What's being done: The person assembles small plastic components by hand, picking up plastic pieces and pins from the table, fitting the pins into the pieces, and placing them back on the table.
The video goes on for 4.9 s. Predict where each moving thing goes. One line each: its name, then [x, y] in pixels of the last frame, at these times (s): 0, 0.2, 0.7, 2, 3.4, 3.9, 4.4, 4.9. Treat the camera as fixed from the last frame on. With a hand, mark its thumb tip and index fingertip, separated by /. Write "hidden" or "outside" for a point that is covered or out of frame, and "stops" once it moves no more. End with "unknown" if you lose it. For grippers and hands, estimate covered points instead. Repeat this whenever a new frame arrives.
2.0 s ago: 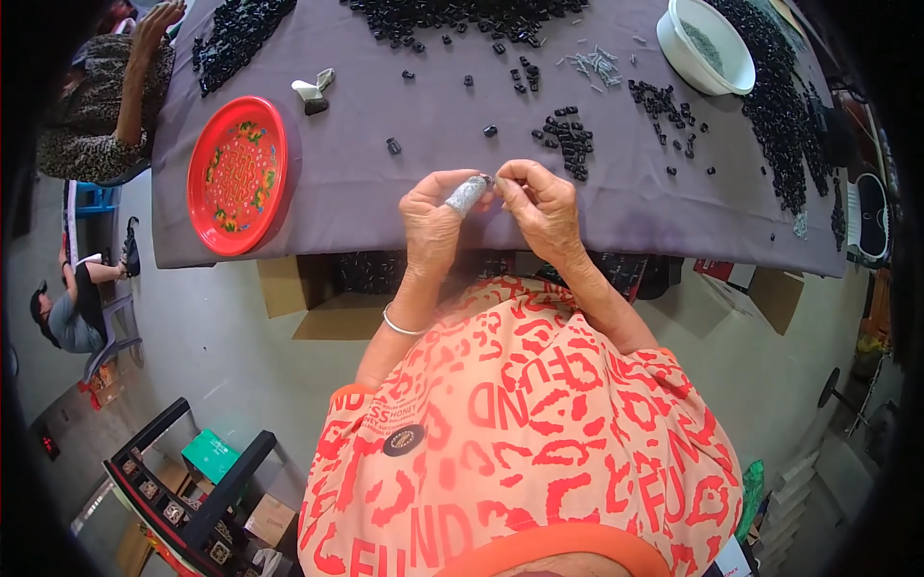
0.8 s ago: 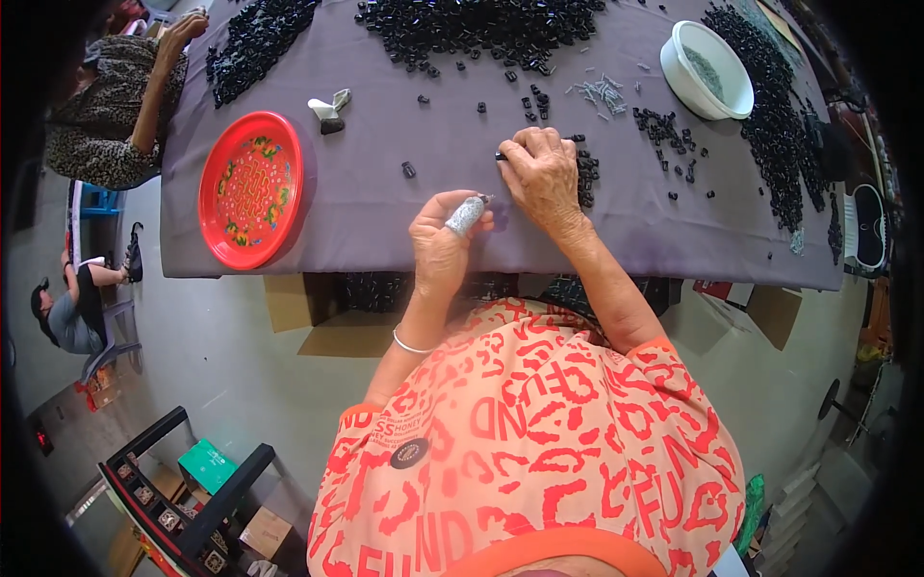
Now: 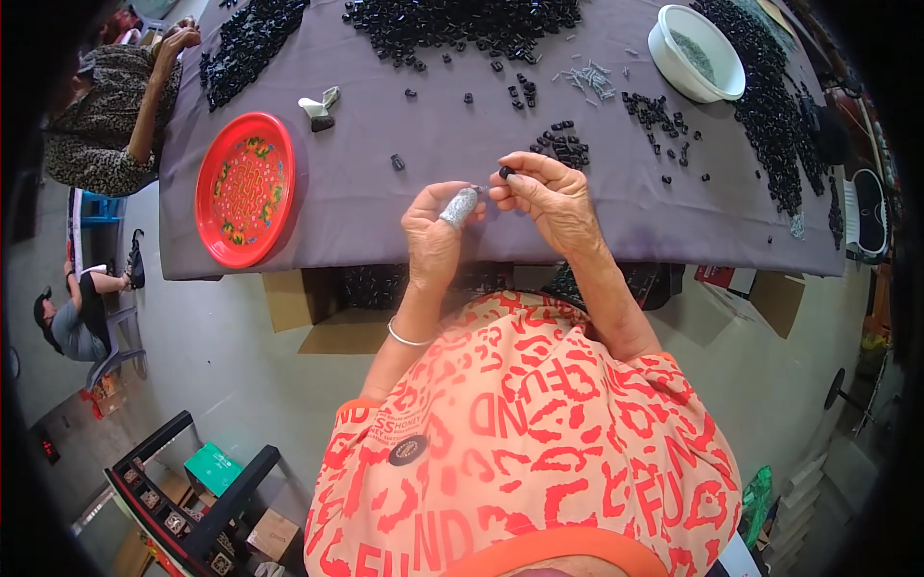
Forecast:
black plastic cap: [505, 172] [507, 174] [512, 177] [521, 183] [501, 199] stops
small black plastic insert: [475, 189] [474, 188] [475, 189] [476, 188] [491, 199] [491, 201] [491, 201] hidden
left hand: [465, 192]/[468, 186] [465, 193]/[468, 187] [466, 194]/[469, 186] [465, 194]/[465, 184] [483, 210]/[484, 196] [484, 211]/[485, 197] [485, 213]/[486, 197] [465, 212]/[475, 188]
right hand: [515, 176]/[503, 159] [516, 179]/[504, 158] [517, 184]/[509, 163] [521, 190]/[518, 174] [512, 207]/[508, 191] [511, 206]/[508, 193] [506, 207]/[502, 197] [509, 205]/[510, 184]

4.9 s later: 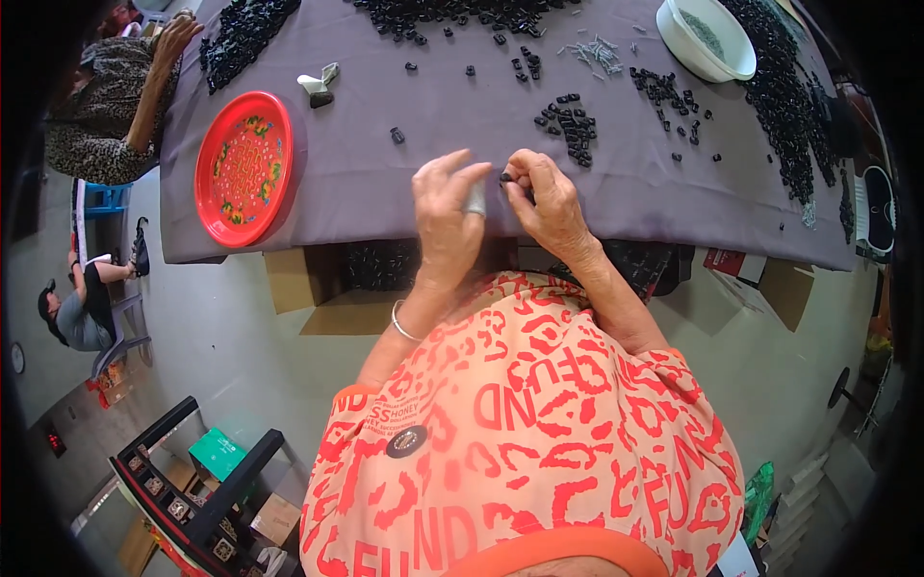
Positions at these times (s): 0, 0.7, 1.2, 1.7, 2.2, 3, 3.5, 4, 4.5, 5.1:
black plastic cap: [505, 177] hidden hidden hidden hidden [374, 150] stops
left hand: [467, 186]/[477, 162] [493, 181]/[493, 177] [493, 186]/[498, 173] [503, 188]/[508, 175] [423, 136]/[411, 134] [467, 168]/[468, 151] [420, 107]/[409, 87] [418, 59]/[406, 38] [494, 103]/[497, 84] [476, 105]/[474, 87]
right hand: [513, 180]/[513, 158] [513, 187]/[513, 164] [497, 201]/[486, 160] [518, 192]/[494, 158] [577, 143]/[570, 129] [586, 92]/[590, 89] [591, 101]/[594, 97] stops

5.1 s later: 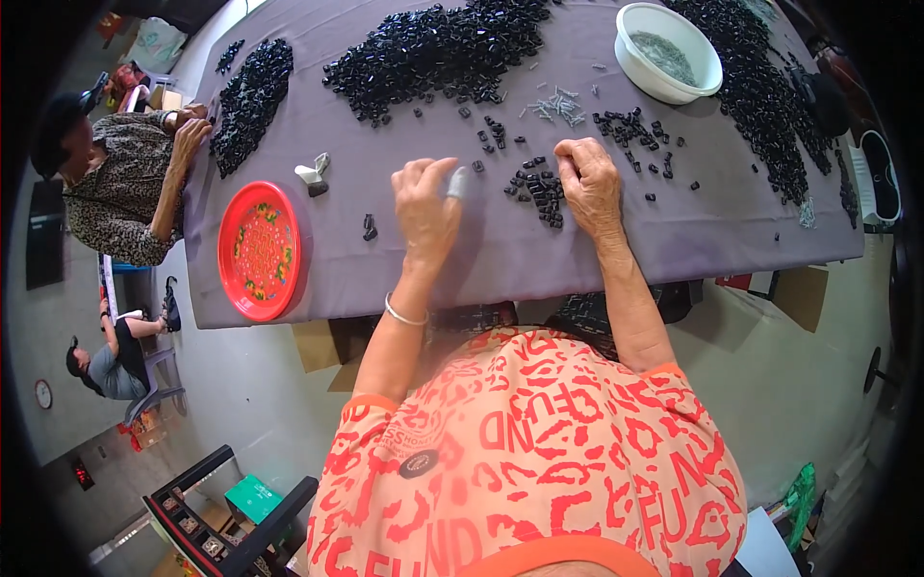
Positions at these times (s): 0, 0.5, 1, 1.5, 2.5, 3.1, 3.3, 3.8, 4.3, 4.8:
small black plastic insert: hidden hidden hidden hidden [471, 220] [482, 243] [483, 248] [480, 249] [475, 247] [473, 235]
thin metal pin: hidden hidden hidden hidden [521, 194] [489, 244] [489, 247] [485, 248] [478, 247] [480, 234]
left hand: [454, 178]/[449, 161] [498, 149]/[496, 137] [491, 170]/[495, 160] [470, 212]/[472, 204] [456, 228]/[463, 216] [476, 253]/[481, 239] [476, 259]/[479, 244] [473, 257]/[478, 245] [471, 252]/[476, 243] [463, 243]/[466, 233]
right hand: [565, 155]/[562, 150] [561, 155]/[560, 152] [562, 153]/[559, 149] [574, 149]/[572, 141] [540, 184]/[540, 180] [497, 243]/[500, 237] [497, 247]/[499, 241] [495, 250]/[496, 244] [491, 242]/[490, 238] [485, 160]/[493, 152]

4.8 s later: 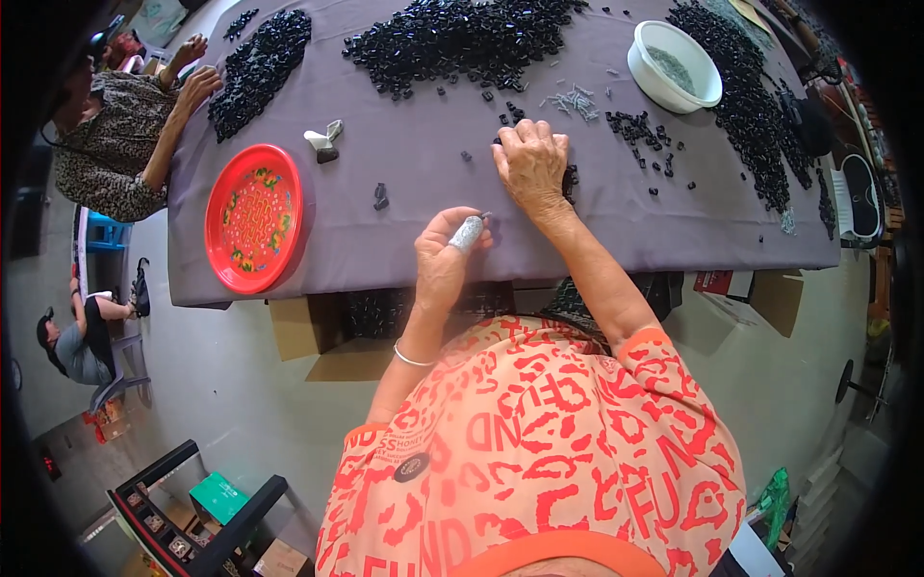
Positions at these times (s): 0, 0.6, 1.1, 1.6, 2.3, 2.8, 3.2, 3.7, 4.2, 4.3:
black plastic cap: [497, 141] [516, 187] [506, 213] [499, 222] stops
small black plastic insert: [482, 215] [478, 215] [479, 217] [491, 223] [490, 229] [494, 230] [493, 227] hidden hidden hidden
left hand: [473, 222]/[475, 213] [469, 220]/[473, 212] [470, 225]/[472, 215] [484, 232]/[487, 222] [484, 238]/[487, 228] [487, 238]/[489, 228] [487, 237]/[490, 225] [489, 235]/[492, 220] [482, 239]/[487, 226] [477, 233]/[480, 220]
right hand: [496, 147]/[505, 139] [515, 195]/[514, 176] [508, 215]/[504, 202] [505, 225]/[503, 212] [506, 231]/[502, 220] [507, 231]/[504, 219] [506, 230]/[505, 219] [510, 226]/[508, 218] [508, 227]/[502, 207] [510, 226]/[505, 203]

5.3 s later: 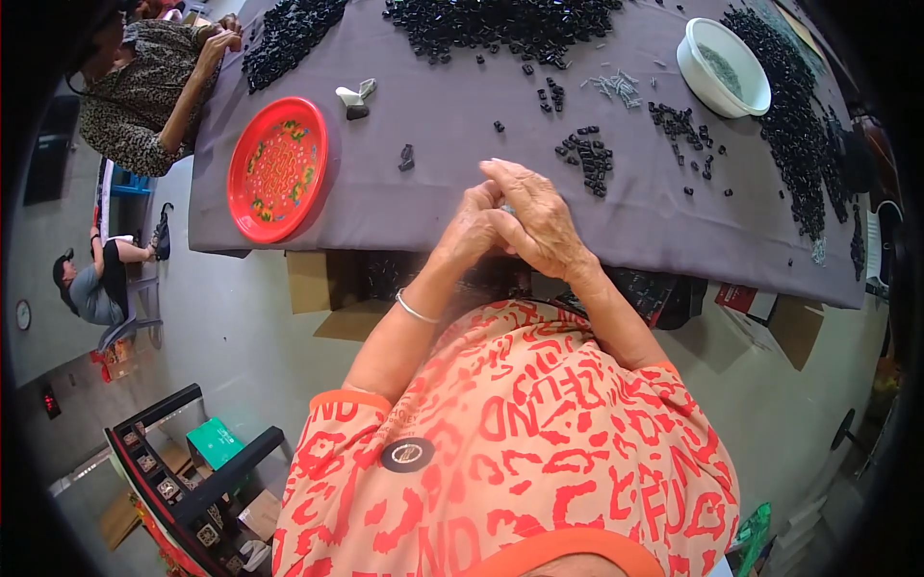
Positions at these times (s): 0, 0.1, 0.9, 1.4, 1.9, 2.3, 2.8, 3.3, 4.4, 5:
cluster of black plastic caps: [588, 156] [588, 156] [588, 156] [565, 149] [533, 153] [554, 163] [534, 147] [548, 138] [548, 157] [548, 157]
left hand: [523, 215]/[526, 199] [525, 217]/[524, 200] [479, 183]/[465, 180] [468, 181]/[469, 165] [507, 196]/[511, 177] [531, 201]/[528, 166] [529, 208]/[523, 177] [526, 203]/[520, 172] [519, 193]/[512, 173] [492, 181]/[487, 160]
right hand: [496, 215]/[492, 168] [489, 216]/[488, 170] [592, 177]/[596, 162] [571, 148]/[574, 136] [548, 177]/[545, 162] [523, 79]/[533, 50] [534, 176]/[528, 145] [549, 190]/[547, 168] [580, 106]/[587, 100] [600, 164]/[598, 152]

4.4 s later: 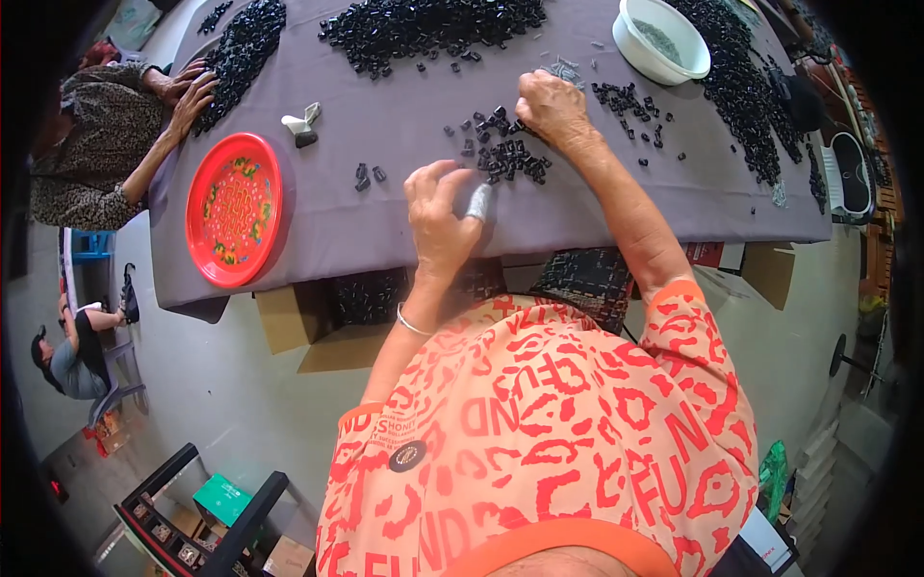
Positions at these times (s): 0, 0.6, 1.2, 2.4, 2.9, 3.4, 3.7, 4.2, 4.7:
small black plastic insert: hidden hidden hidden hidden [465, 176] [485, 187] [484, 192] [483, 208] [486, 211]
thin metal pin: hidden hidden hidden hidden [482, 175] [496, 183] [493, 188] [488, 205] [493, 208]
left hand: [478, 192]/[468, 174] [449, 185]/[441, 165] [444, 173]/[443, 166] [442, 183]/[441, 172] [453, 189]/[448, 161] [479, 198]/[470, 172] [478, 204]/[472, 180] [478, 218]/[475, 197] [479, 219]/[483, 205]
right hand: [523, 97]/[530, 91] [552, 150]/[549, 139] [559, 151]/[560, 149] [553, 146]/[554, 144] [492, 176]/[496, 174] [505, 184]/[512, 180] [505, 192]/[507, 187] [500, 208]/[501, 203] [502, 210]/[502, 204]

